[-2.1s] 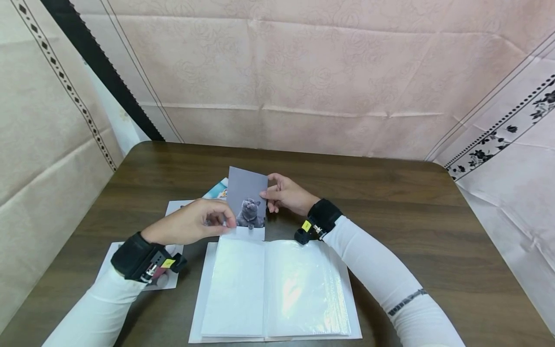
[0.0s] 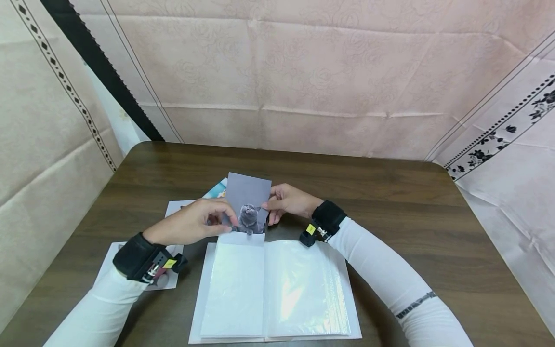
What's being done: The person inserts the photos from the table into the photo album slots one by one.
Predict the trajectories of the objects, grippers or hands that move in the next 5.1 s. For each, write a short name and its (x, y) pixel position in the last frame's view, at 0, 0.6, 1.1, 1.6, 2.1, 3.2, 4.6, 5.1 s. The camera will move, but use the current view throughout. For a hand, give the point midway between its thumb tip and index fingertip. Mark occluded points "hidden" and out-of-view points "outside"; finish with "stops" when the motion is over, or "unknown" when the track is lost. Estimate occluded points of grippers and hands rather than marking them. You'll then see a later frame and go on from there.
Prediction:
cat photo with dark gray background: (247, 209) (245, 213) (244, 217) (243, 221) (242, 223) (243, 231) (244, 246) (243, 249)
left hand: (231, 229) (235, 208) (227, 195) (229, 199) (230, 200) (230, 204) (235, 216) (237, 219)
right hand: (264, 207) (267, 211) (264, 216) (268, 238) (264, 255) (268, 272) stops

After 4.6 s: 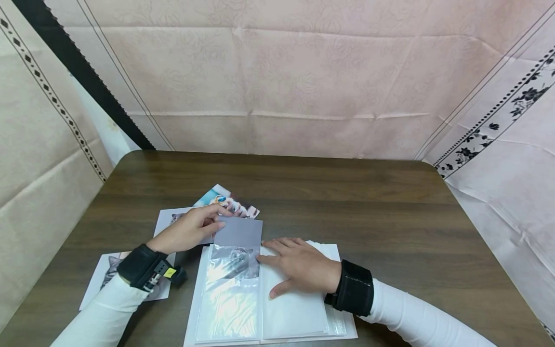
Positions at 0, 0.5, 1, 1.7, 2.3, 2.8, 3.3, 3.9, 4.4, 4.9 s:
cat photo with dark gray background: (236, 252) (235, 254) (236, 261) (235, 273) (234, 279) (234, 284) (234, 291) stops
left hand: (226, 222) (228, 224) (230, 230) (230, 237) (231, 243) (232, 249) (233, 252) (233, 253) (232, 253) (214, 233)

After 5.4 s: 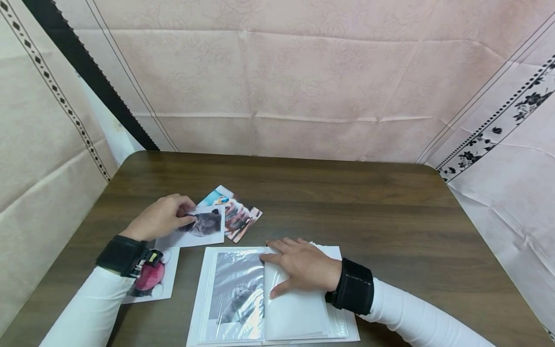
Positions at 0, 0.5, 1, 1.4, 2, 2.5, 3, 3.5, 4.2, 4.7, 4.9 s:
gray cat photo with white background: (191, 227) (191, 226) (192, 223) (193, 219) (204, 213) (221, 221) (232, 231) (241, 240) (261, 219) (270, 204) (269, 204)
left hand: (193, 215) (183, 216) (181, 214) (183, 201) (191, 193) (210, 199) (223, 206) (236, 212) (237, 210) (247, 219) (250, 225)

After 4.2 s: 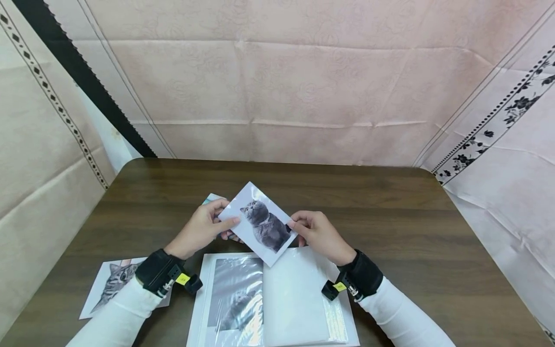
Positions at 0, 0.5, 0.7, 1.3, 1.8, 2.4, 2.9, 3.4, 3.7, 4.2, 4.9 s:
gray cat photo with white background: (260, 224) (269, 208) (268, 209) (267, 211) (269, 204) (271, 208) stops
left hand: (236, 216) (246, 224) (250, 230) (247, 227) (249, 219) (252, 223) stops
right hand: (286, 228) (294, 221) (293, 223) (290, 237) (294, 257) (294, 259) (293, 257) (295, 251) (296, 252) (293, 251) (299, 252)

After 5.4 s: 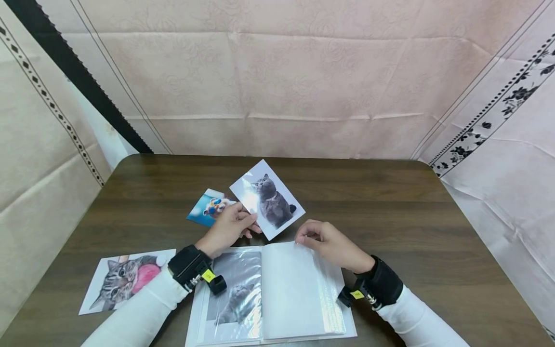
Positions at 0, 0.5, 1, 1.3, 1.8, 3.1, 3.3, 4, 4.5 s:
gray cat photo with white background: (267, 200) (270, 203) (270, 206) (270, 210) (270, 211) (276, 213) (276, 214) (279, 221) (279, 225)
left hand: (253, 217) (256, 220) (257, 225) (257, 227) (255, 227) (258, 195) (258, 196) (262, 203) (263, 207)

